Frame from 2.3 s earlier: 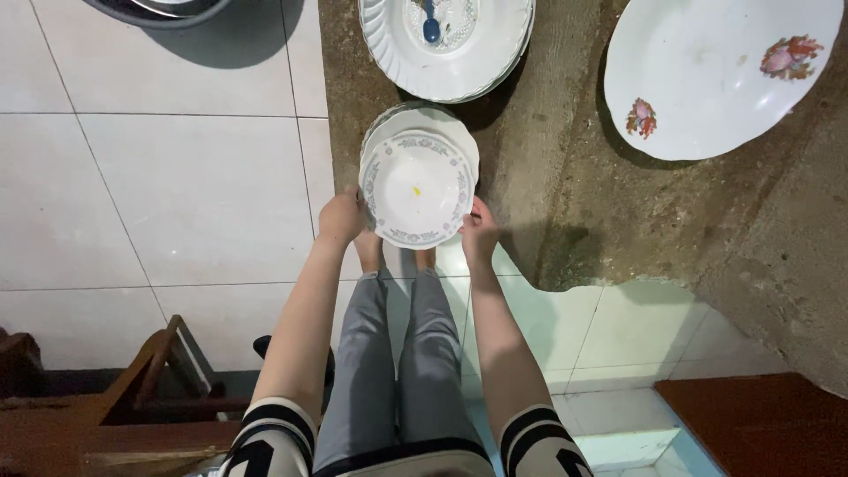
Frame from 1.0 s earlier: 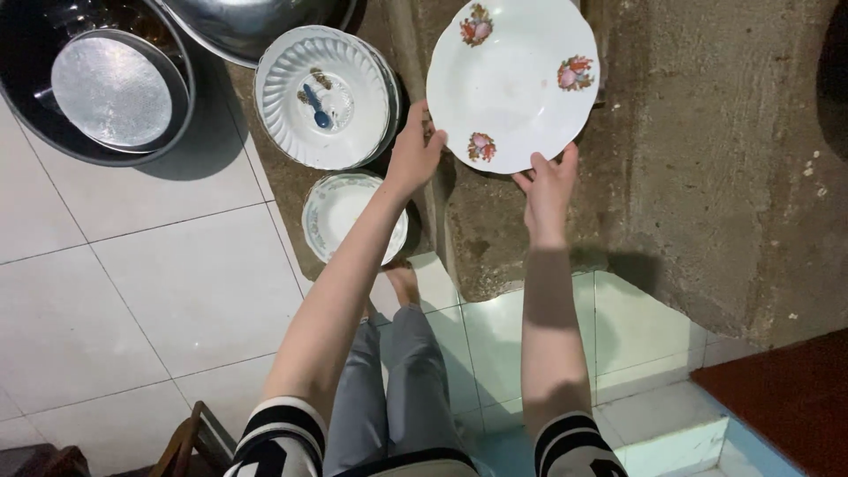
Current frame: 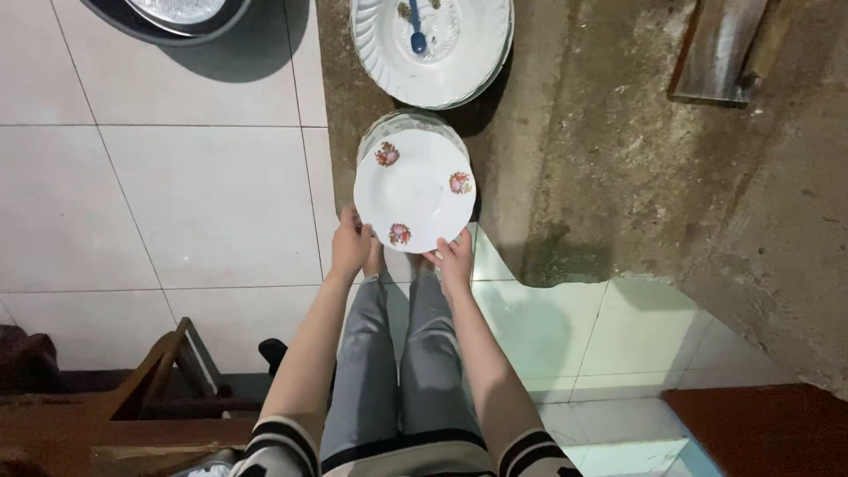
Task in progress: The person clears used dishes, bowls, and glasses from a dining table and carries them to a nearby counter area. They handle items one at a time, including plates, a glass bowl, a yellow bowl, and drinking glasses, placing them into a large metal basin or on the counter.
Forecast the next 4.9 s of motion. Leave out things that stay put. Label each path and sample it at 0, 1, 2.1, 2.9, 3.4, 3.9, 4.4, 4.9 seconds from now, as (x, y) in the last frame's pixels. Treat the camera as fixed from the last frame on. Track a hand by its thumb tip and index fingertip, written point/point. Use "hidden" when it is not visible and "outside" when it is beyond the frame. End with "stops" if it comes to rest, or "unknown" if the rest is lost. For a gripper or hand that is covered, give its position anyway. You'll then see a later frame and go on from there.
white plate with three red floral motifs: (415, 191) (416, 172) (397, 190) stops
left hand: (368, 224)/(358, 208) (373, 216)/(373, 211) outside outside (108, 69)/(118, 68) (79, 29)/(90, 29) outside outside
right hand: (443, 238)/(459, 223) (430, 219)/(452, 213) outside outside outside outside outside outside

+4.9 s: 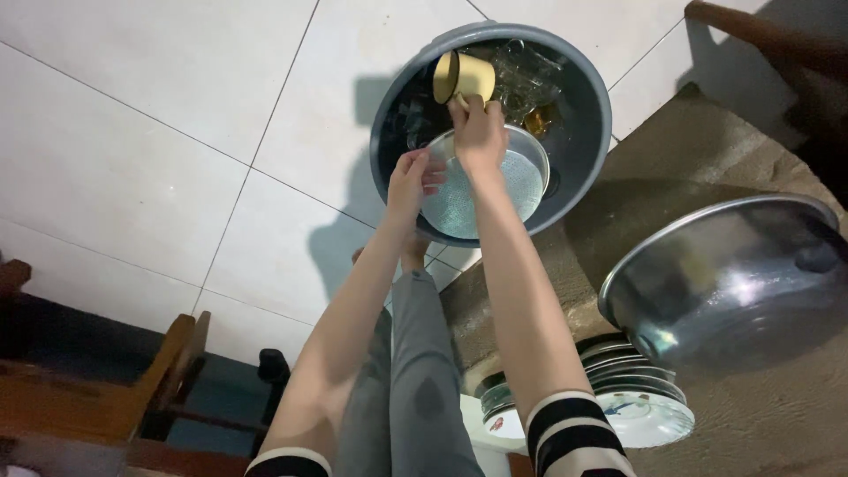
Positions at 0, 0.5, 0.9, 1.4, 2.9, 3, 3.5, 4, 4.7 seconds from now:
yellow enamel mug: (464, 78) (470, 100) (470, 100) (470, 100) hidden hidden hidden hidden hidden
left hand: (425, 152)/(429, 152) (406, 203)/(405, 201) (454, 339)/(448, 327) outside outside outside outside outside outside
right hand: (452, 101)/(467, 105) (502, 225)/(507, 200) (497, 356)/(499, 343) outside outside outside outside outside outside

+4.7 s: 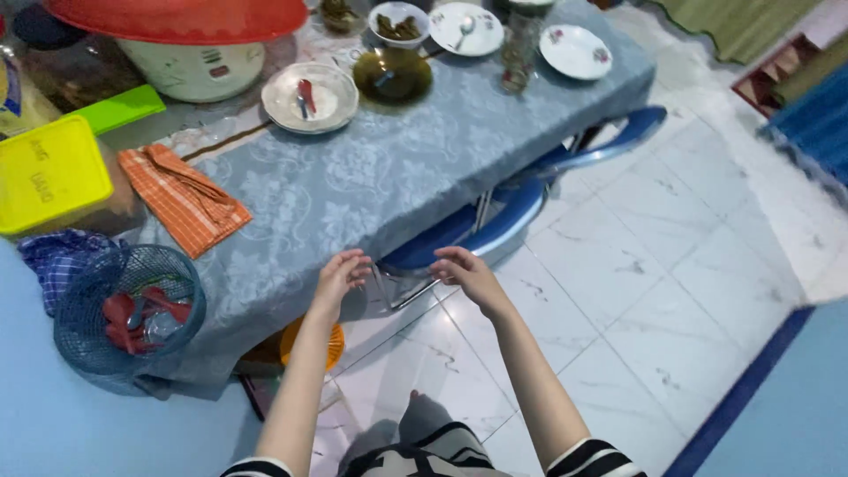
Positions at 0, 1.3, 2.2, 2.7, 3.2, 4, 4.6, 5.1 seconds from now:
stacked white plates with pale patterned rims: (310, 98) (312, 92) (283, 166) (255, 224) (185, 230) (179, 215) (319, 156) (345, 145)
red plastic soup spoon: (306, 94) (309, 86) (274, 159) (242, 222) (169, 236) hidden hidden hidden
small blue plastic spoon: (301, 106) (300, 80) (257, 154) (220, 228) (158, 248) hidden hidden hidden
left hand: (356, 259)/(360, 252) (303, 145)/(289, 149) (305, 213)/(276, 223) (296, 268)/(281, 269) (249, 278)/(250, 278) (255, 273)/(247, 273) (329, 183)/(327, 193) (350, 179)/(344, 195)
right hand: (439, 262)/(435, 252) (344, 105)/(351, 99) (337, 170)/(332, 155) (308, 207)/(293, 189) (207, 198)/(186, 174) (173, 193)/(166, 159) (352, 157)/(355, 140) (376, 148)/(378, 136)

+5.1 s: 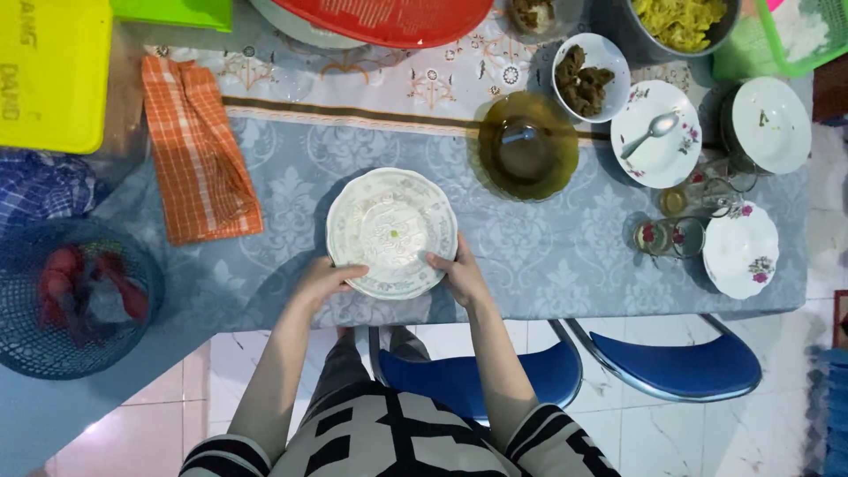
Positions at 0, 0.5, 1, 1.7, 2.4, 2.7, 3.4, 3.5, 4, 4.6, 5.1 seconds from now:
clear plastic wrapper: hidden hidden (303, 90) (179, 162) hidden hidden hidden hidden hidden hidden hidden
amber glass bowl: (526, 146) (526, 146) (526, 146) (526, 146) (526, 146) (526, 146) (521, 141) (520, 143) (521, 141) (512, 140) (394, 214)
small blue plastic spoon: (519, 136) (519, 136) (519, 136) (519, 136) (519, 136) (519, 136) (519, 136) (507, 136) (504, 145) (510, 137) (385, 154)
left hand: (373, 270)/(361, 264) (335, 248)/(323, 248) (289, 110)/(277, 101) (152, 200)/(123, 188) (108, 265)/(70, 254) (349, 184)/(333, 157) (493, 175)/(476, 165) (496, 175)/(477, 162) (495, 169)/(471, 158) (485, 170)/(448, 146) (368, 247)/(331, 222)
right hand: (424, 252)/(439, 226) (439, 227)/(461, 210) (305, 96)/(307, 66) (195, 141)/(194, 129) (171, 230)/(163, 214) (460, 167)/(463, 161) (520, 140)/(526, 129) (514, 145)/(517, 129) (502, 148)/(509, 142) (504, 138)/(508, 135) (377, 146)/(375, 115)

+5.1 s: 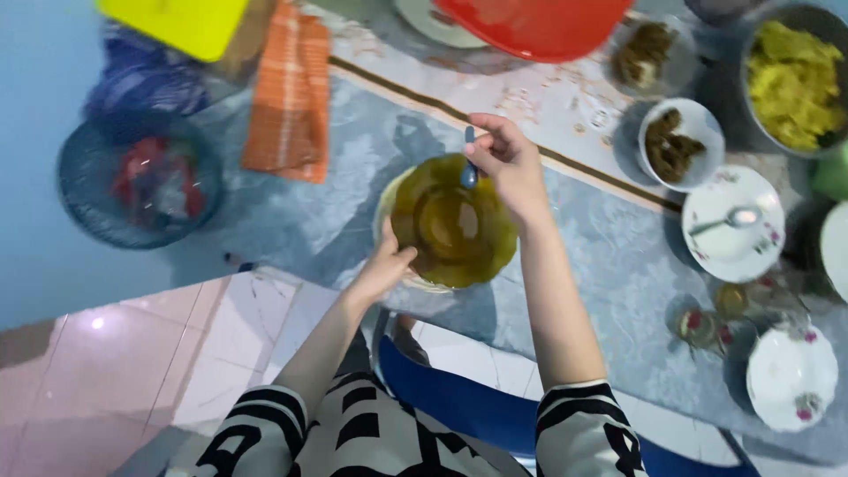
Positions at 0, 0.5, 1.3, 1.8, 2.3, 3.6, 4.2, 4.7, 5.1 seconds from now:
stacked white plates with pale patterned rims: (387, 212) (387, 212) (387, 212) (387, 212) (436, 266) outside outside outside outside
amber glass bowl: (453, 220) (422, 236) (424, 240) (430, 234) (437, 238) outside outside outside outside
small blue plastic spoon: (469, 159) (225, 179) hidden hidden hidden hidden hidden hidden hidden
left hand: (416, 243)/(389, 208) (382, 251)/(360, 225) (398, 253)/(384, 233) (393, 230)/(372, 216) (389, 239)/(382, 236) outside outside outside outside
right hand: (464, 149)/(472, 120) (235, 168)/(246, 158) (432, 185)/(443, 168) (491, 220)/(496, 215) (491, 223)/(490, 231) outside outside outside outside

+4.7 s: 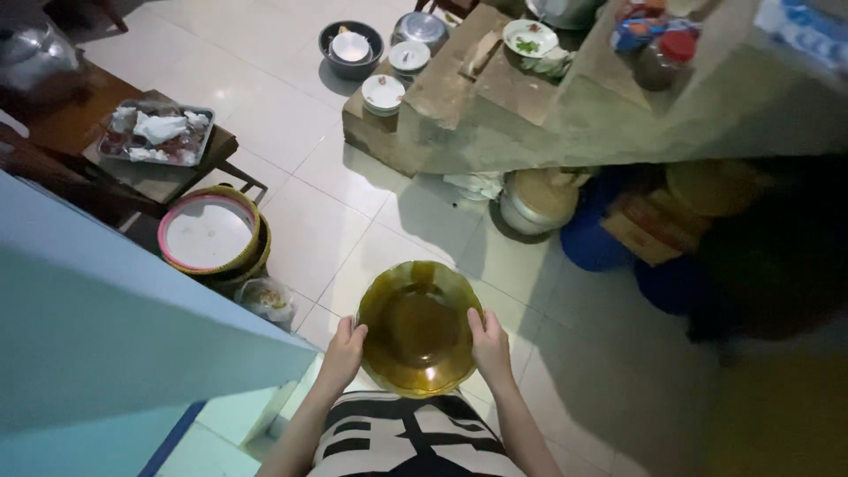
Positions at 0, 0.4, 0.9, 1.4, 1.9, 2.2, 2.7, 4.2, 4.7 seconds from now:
stacked white plates with pale patterned rims: (419, 329) (416, 191) (385, 85) (376, 33) (381, 61) (385, 77) (386, 85) (386, 85) (388, 77)
amber glass bowl: (419, 329) (416, 202) (388, 107) (377, 57) (381, 80) (385, 94) (386, 101) (384, 102) (386, 94)
left hand: (363, 325)/(361, 335) (375, 205)/(375, 215) (356, 105)/(355, 115) (353, 55)/(350, 65) (362, 75)/(360, 80) (367, 87)/(364, 91) (367, 95)/(363, 96) (365, 99)/(361, 97) (366, 91)/(360, 89)
right hand: (472, 309)/(467, 328) (451, 184)/(456, 199) (414, 86)/(418, 100) (397, 41)/(404, 59) (399, 74)/(404, 85) (403, 96)/(406, 100) (404, 106)/(408, 108) (402, 105)/(405, 106) (401, 93)/(407, 102)

